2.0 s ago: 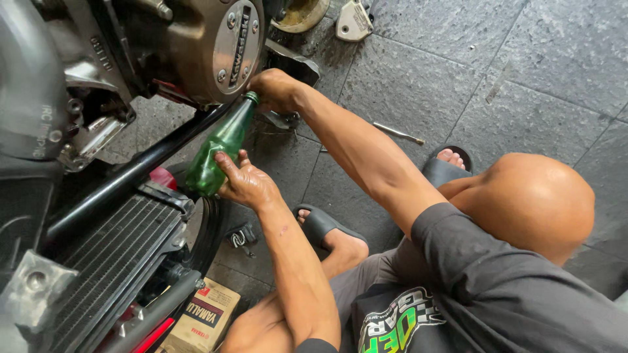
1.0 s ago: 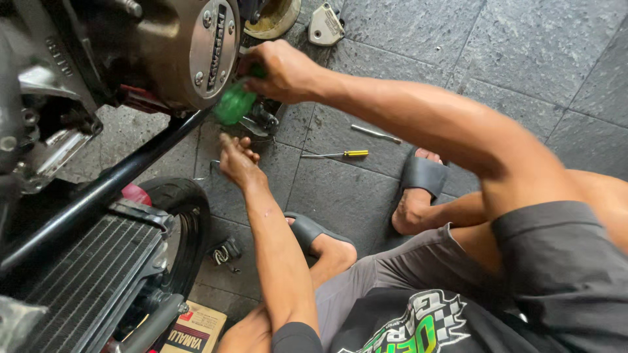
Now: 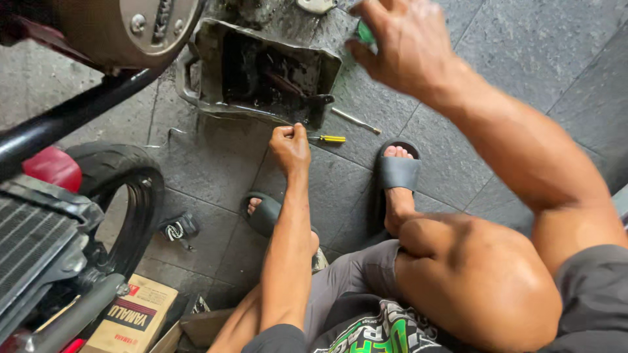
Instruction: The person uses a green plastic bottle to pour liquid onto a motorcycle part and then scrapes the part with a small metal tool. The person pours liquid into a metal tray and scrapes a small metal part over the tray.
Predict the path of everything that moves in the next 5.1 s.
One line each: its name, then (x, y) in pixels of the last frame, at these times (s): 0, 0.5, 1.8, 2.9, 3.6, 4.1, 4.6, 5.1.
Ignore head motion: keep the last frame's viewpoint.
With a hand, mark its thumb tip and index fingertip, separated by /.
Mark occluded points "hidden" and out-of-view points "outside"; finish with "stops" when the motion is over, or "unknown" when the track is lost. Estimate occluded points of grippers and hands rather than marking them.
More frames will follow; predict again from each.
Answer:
cut-open jerrycan tray: (263, 76) (288, 75) (281, 86) (280, 89) (271, 94) (276, 100) (259, 110) (256, 105)
dark cleaning brush: (292, 90) (303, 92) (331, 100) (320, 101) (275, 122) (281, 123) (305, 105) (314, 95)
left hand: (297, 115)/(294, 123) (237, 80)/(231, 68) (194, 75)/(190, 72) (214, 95)/(213, 85) (209, 126)/(196, 111) (220, 146)/(205, 135) (214, 154)/(199, 144) (214, 157)/(196, 151)
right hand: (345, 52)/(360, 18) (318, 116)/(323, 102) (325, 94)/(325, 77) (321, 94)/(318, 77) (262, 127)/(254, 116) (281, 126)/(276, 122) (307, 112)/(301, 105) (315, 105)/(313, 95)

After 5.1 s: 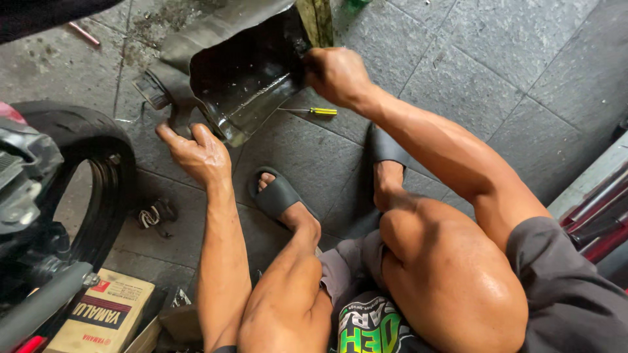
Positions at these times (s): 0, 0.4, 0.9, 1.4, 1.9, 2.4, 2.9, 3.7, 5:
cut-open jerrycan tray: (240, 69) (237, 58) (238, 63) (234, 66) (244, 51) (255, 52) stops
dark cleaning brush: (302, 61) (216, 89) (273, 22) (318, 54) (322, 36) hidden hidden (302, 26) hidden
small triangular metal engine cover: hidden hidden hidden hidden hidden outside outside (230, 63) (162, 140)
left hand: (193, 128)/(172, 121) (189, 121)/(169, 116) (196, 119)/(176, 117) (187, 115)/(168, 113) (192, 88)/(175, 80) outside outside (188, 40)/(233, 26) (113, 133)/(146, 113)
right hand: (306, 70)/(303, 59) (243, 96)/(228, 75) (256, 46)/(243, 22) (319, 58)/(317, 51) (316, 35)/(322, 18) (320, 57)/(336, 22) (303, 61)/(306, 59) (293, 24)/(302, 7) (287, 141)/(289, 139)

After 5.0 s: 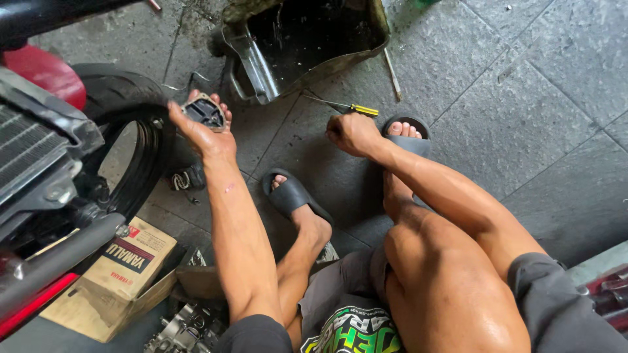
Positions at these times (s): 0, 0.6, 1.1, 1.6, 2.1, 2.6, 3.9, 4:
cut-open jerrycan tray: (304, 41) (305, 37) (286, 16) (290, 5) stops
small triangular metal engine cover: (204, 113) (212, 102) (176, 56) (183, 56) (213, 81) (257, 64) (302, 94) (303, 95)
left hand: (161, 100)/(193, 84) (168, 88)/(204, 67) (121, 33)/(161, 11) (130, 33)/(165, 26) (166, 67)/(199, 47) (210, 56)/(252, 24) (270, 85)/(300, 60) (271, 86)/(300, 61)
right hand: (323, 133)/(325, 131) (397, 23)/(401, 26) (377, 29)/(378, 38) (409, 81)/(415, 74) (412, 59)/(415, 58) (525, 42)/(542, 45) (316, 115)/(319, 103) (313, 114)/(317, 105)

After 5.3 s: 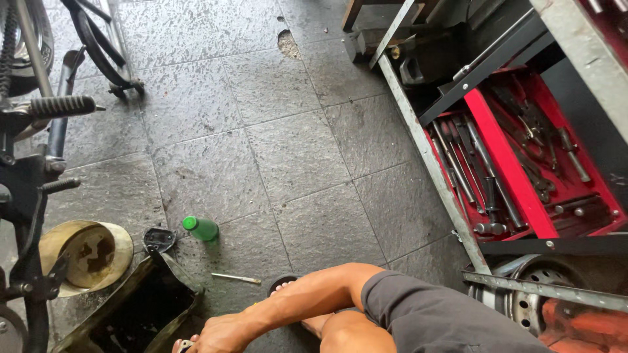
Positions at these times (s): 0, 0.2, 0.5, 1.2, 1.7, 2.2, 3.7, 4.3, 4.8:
small triangular metal engine cover: (185, 346) outside outside outside outside outside outside outside outside
small flat metal scraper blade: hidden hidden hidden (199, 348) (193, 349) outside outside outside outside
left hand: (165, 347)/(187, 321) outside/(169, 327) outside outside outside outside outside outside outside
right hand: outside outside (206, 332)/(213, 314) (206, 348)/(213, 352) (202, 342)/(203, 344) (203, 351)/(206, 349) outside outside (185, 348)/(184, 344)

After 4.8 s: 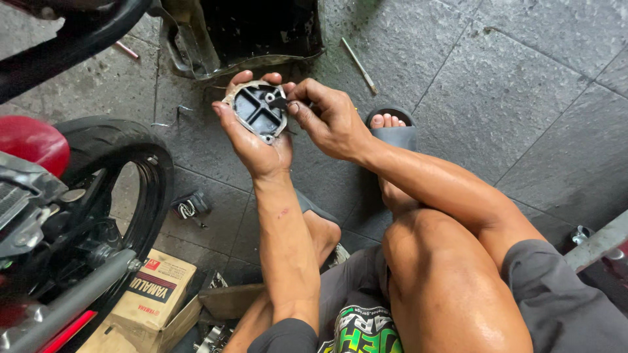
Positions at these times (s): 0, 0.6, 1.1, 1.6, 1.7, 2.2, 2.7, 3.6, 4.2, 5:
small triangular metal engine cover: (257, 110) (256, 108) (254, 107) (271, 109) (268, 109) (262, 109) (263, 113) (271, 114) (282, 115) (267, 113)
small flat metal scraper blade: (280, 103) (275, 121) (275, 124) (282, 84) (276, 85) (287, 95) (296, 88) (338, 76) (301, 99) (295, 103)
left hand: (207, 106)/(246, 77) (217, 108)/(246, 69) (206, 120)/(239, 80) (224, 115)/(257, 68) (218, 106)/(251, 72) (220, 107)/(245, 74) (219, 108)/(243, 82) (234, 107)/(256, 85) (260, 109)/(274, 88) (236, 108)/(252, 85)
right hand: (293, 106)/(294, 100) (291, 116)/(292, 109) (285, 134)/(285, 127) (294, 86)/(298, 82) (293, 88)/(295, 82) (298, 111)/(297, 104) (306, 96)/(307, 91) (345, 80)/(345, 79) (284, 107)/(286, 105) (303, 106)/(301, 106)

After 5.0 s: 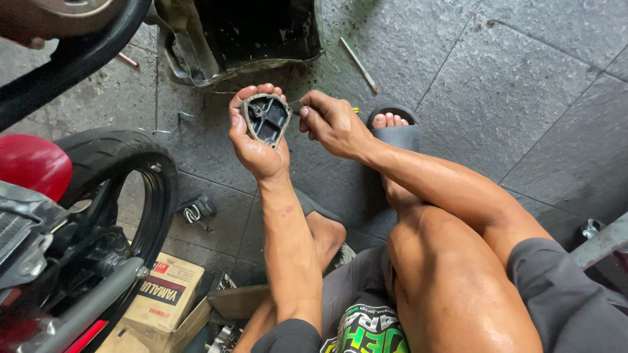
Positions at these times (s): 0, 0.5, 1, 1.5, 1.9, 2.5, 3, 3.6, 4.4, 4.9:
small triangular metal engine cover: (266, 118) (266, 121) (270, 113) (272, 107) (267, 109) (273, 109) (274, 109) (277, 106) (278, 102) (265, 100)
small flat metal scraper blade: (294, 106) (294, 101) (293, 106) (298, 89) (289, 116) (295, 77) (289, 85) (276, 106) (282, 94) (281, 105)
left hand: (234, 115)/(250, 90) (234, 114)/(250, 91) (241, 106)/(256, 83) (241, 102)/(254, 82) (237, 107)/(250, 87) (243, 109)/(262, 87) (250, 109)/(263, 91) (252, 111)/(264, 93) (253, 110)/(258, 95) (219, 104)/(245, 77)
right hand: (303, 109)/(300, 109) (304, 104)/(299, 95) (304, 112)/(306, 107) (308, 99)/(308, 93) (298, 116)/(298, 109) (308, 88)/(305, 79) (303, 97)/(299, 91) (292, 108)/(283, 92) (299, 104)/(291, 92) (295, 111)/(288, 100)

